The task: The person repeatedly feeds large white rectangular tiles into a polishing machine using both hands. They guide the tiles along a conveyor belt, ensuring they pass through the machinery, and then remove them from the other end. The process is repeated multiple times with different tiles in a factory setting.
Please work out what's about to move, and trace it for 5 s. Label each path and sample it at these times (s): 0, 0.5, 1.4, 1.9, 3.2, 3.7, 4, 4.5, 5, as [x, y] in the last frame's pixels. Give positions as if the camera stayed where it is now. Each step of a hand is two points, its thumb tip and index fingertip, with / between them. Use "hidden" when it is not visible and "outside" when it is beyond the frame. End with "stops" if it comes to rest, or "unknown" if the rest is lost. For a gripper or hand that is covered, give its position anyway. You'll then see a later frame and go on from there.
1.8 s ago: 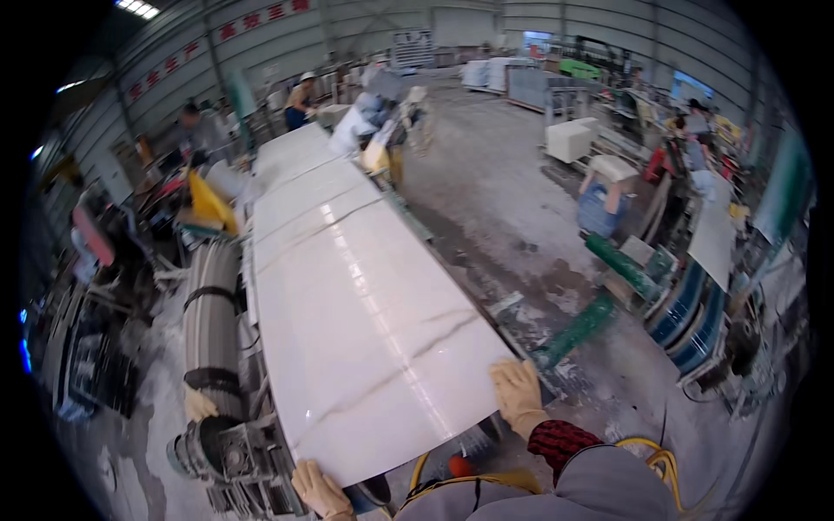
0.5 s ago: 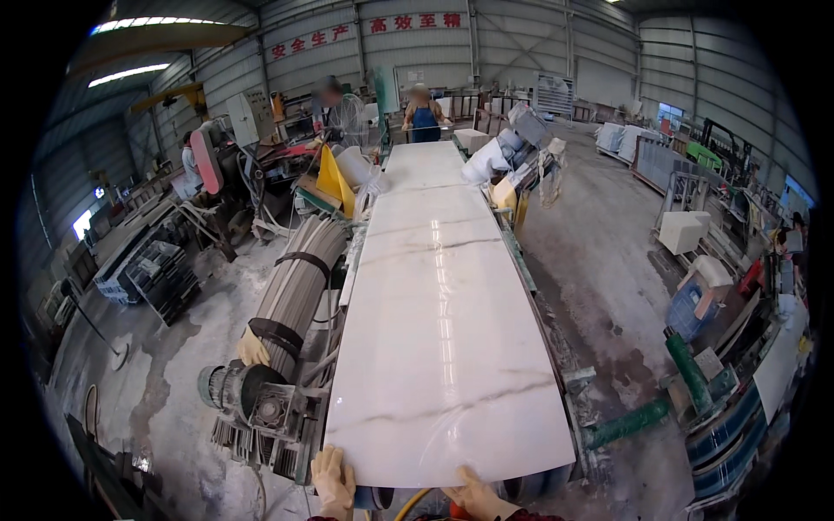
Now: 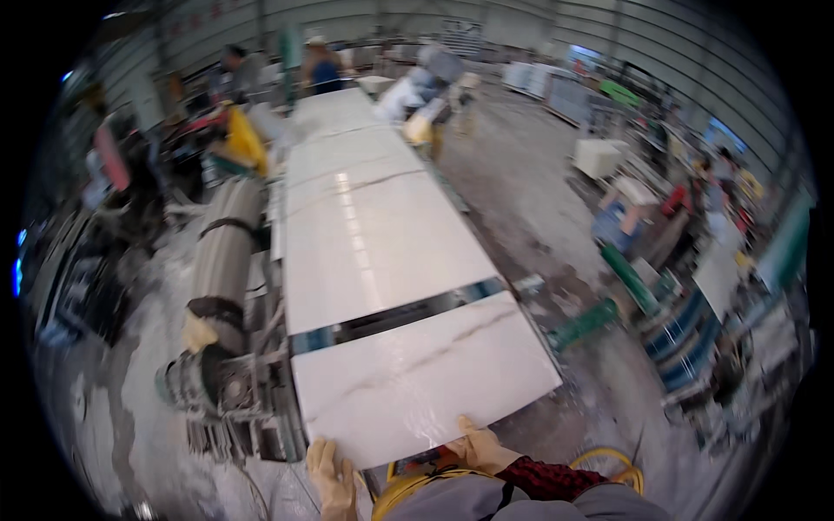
white marble tile with a brown vein: [420, 371] [462, 380] [623, 344] [724, 339] [718, 295] [719, 295] [721, 292] [733, 286] [732, 293]
left hand: [345, 463]/[331, 444] [376, 360]/[365, 336] [491, 354]/[465, 366] [631, 337]/[619, 349] [657, 317]/[647, 331] [657, 317]/[640, 328] [658, 317]/[642, 326] [680, 318]/[683, 309] [678, 329]/[681, 324]
right hand: [457, 419]/[452, 416] [449, 431]/[447, 424] [583, 404]/[575, 398] [701, 363]/[690, 363] [687, 380]/[668, 398] [693, 371]/[675, 383] [697, 367]/[679, 378] [692, 362]/[696, 363] [683, 335]/[693, 329]

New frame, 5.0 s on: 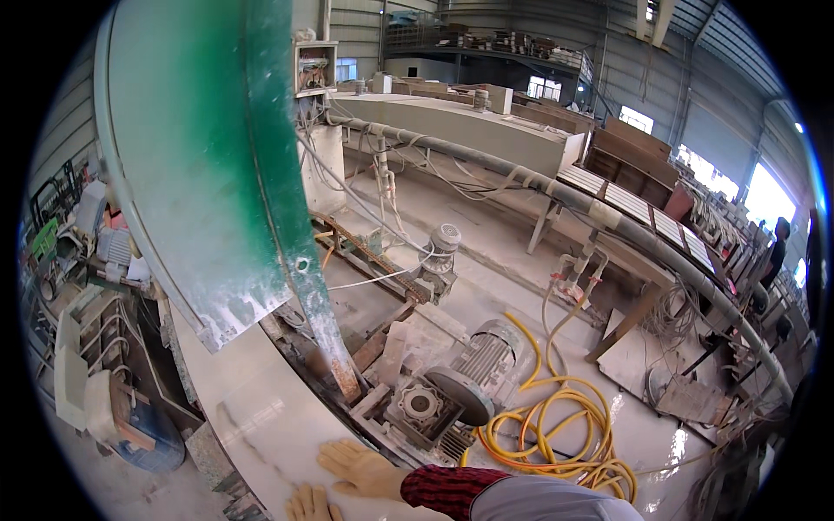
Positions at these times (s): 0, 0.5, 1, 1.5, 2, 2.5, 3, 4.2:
white marble tile with a brown vein: [276, 432] [332, 508] outside outside outside outside hidden hidden
left hand: [335, 506]/[319, 489] outside outside outside outside outside outside unknown
right hand: [338, 484]/[322, 456] outside/[366, 507] [397, 519]/[374, 507] [396, 483]/[375, 480] outside unknown

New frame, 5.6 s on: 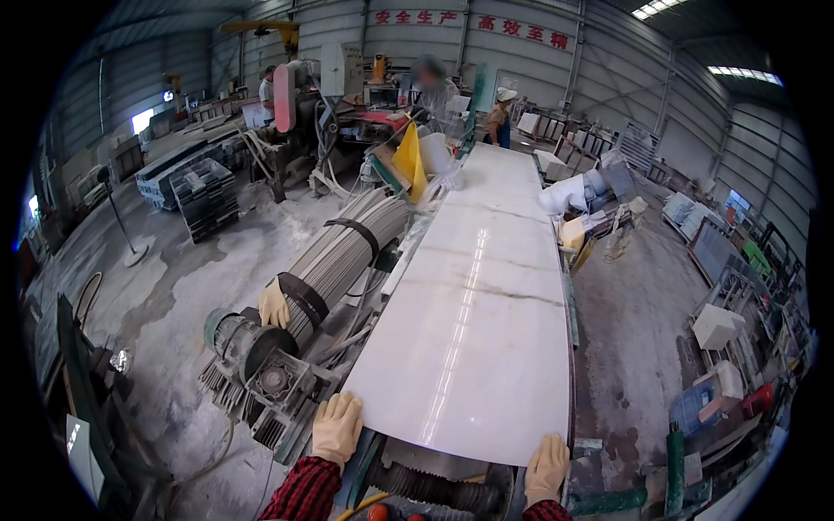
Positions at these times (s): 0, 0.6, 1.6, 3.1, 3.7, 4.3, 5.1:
plain white marble tile: [467, 367] [468, 369] [467, 373] [464, 378] [462, 380] stops
left hand: [361, 420]/[359, 404] [359, 424]/[357, 406] [356, 428]/[354, 410] [354, 435]/[352, 419] [353, 438]/[351, 423] stops
right hand: [541, 452]/[547, 441] [541, 453]/[546, 443] [539, 458]/[546, 446] [537, 465]/[545, 453] [537, 468]/[545, 455] stops

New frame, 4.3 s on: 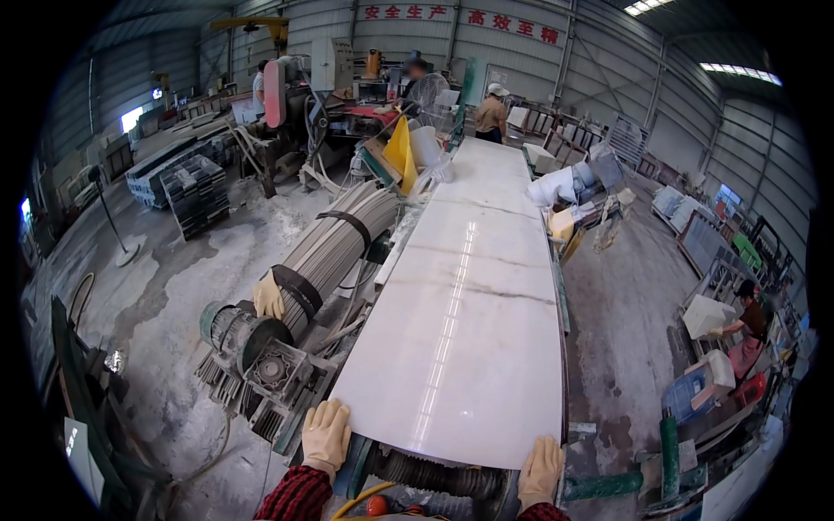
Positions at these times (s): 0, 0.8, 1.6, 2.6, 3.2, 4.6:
plain white marble tile: [456, 370] [454, 372] [458, 378] [459, 381] [458, 383] [455, 387]
left hand: [350, 429]/[347, 412] [349, 432]/[346, 416] [370, 402]/[365, 382] [371, 392]/[368, 373] [372, 387]/[370, 367] [372, 368]/[372, 349]
right hand: [533, 454]/[540, 442] [533, 458]/[540, 445] [531, 438]/[541, 424] [536, 426]/[544, 411] [537, 425]/[545, 409] [543, 406]/[547, 393]

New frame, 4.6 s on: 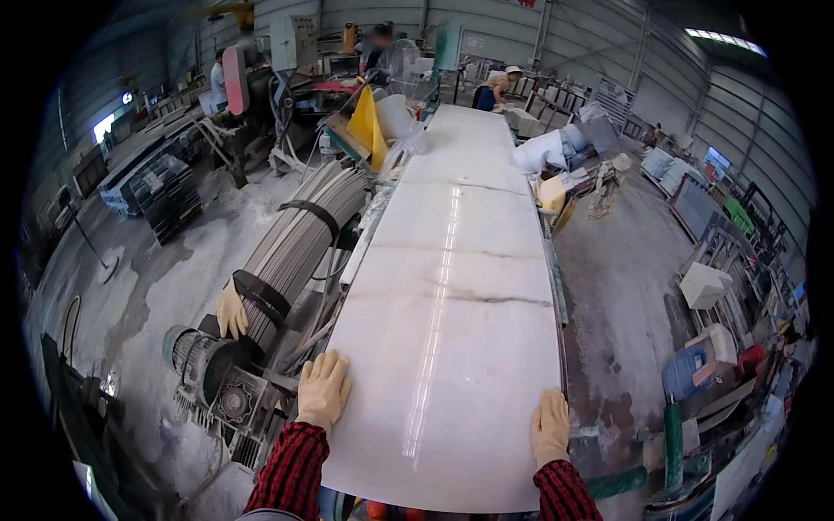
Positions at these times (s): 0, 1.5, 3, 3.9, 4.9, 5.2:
plain white marble tile: [440, 397] [451, 427] [421, 495] [437, 493] outside outside
left hand: [347, 381]/[344, 360] [302, 447]/[300, 428] [316, 496]/[319, 475] [396, 452]/[392, 443] [636, 511]/[621, 515] [642, 520]/outside
right hand: [540, 409]/[545, 395] [522, 510]/[535, 498] outside outside outside outside

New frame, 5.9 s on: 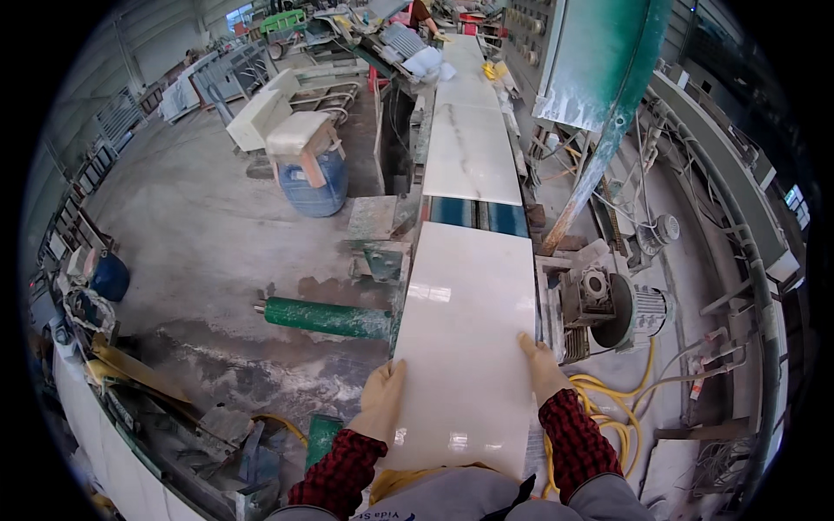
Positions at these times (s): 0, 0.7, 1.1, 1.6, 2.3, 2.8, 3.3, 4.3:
plain white marble tile: [467, 336] [470, 294] [471, 292] [472, 287] [472, 282] [468, 282] [474, 276] [475, 262]
left hand: [401, 362]/[409, 366] [406, 332]/[407, 329] [407, 336]/[406, 331] [408, 331]/[406, 327] [407, 325]/[403, 320] [391, 322]/[388, 319] [422, 321]/[414, 297] [477, 298]/[474, 283]
right hand: [522, 334]/[515, 342] [524, 375]/[514, 390] [525, 373]/[515, 385] [525, 366]/[512, 379] [524, 358]/[511, 371] [520, 360]/[509, 376] [531, 350]/[523, 364] [485, 302]/[492, 272]

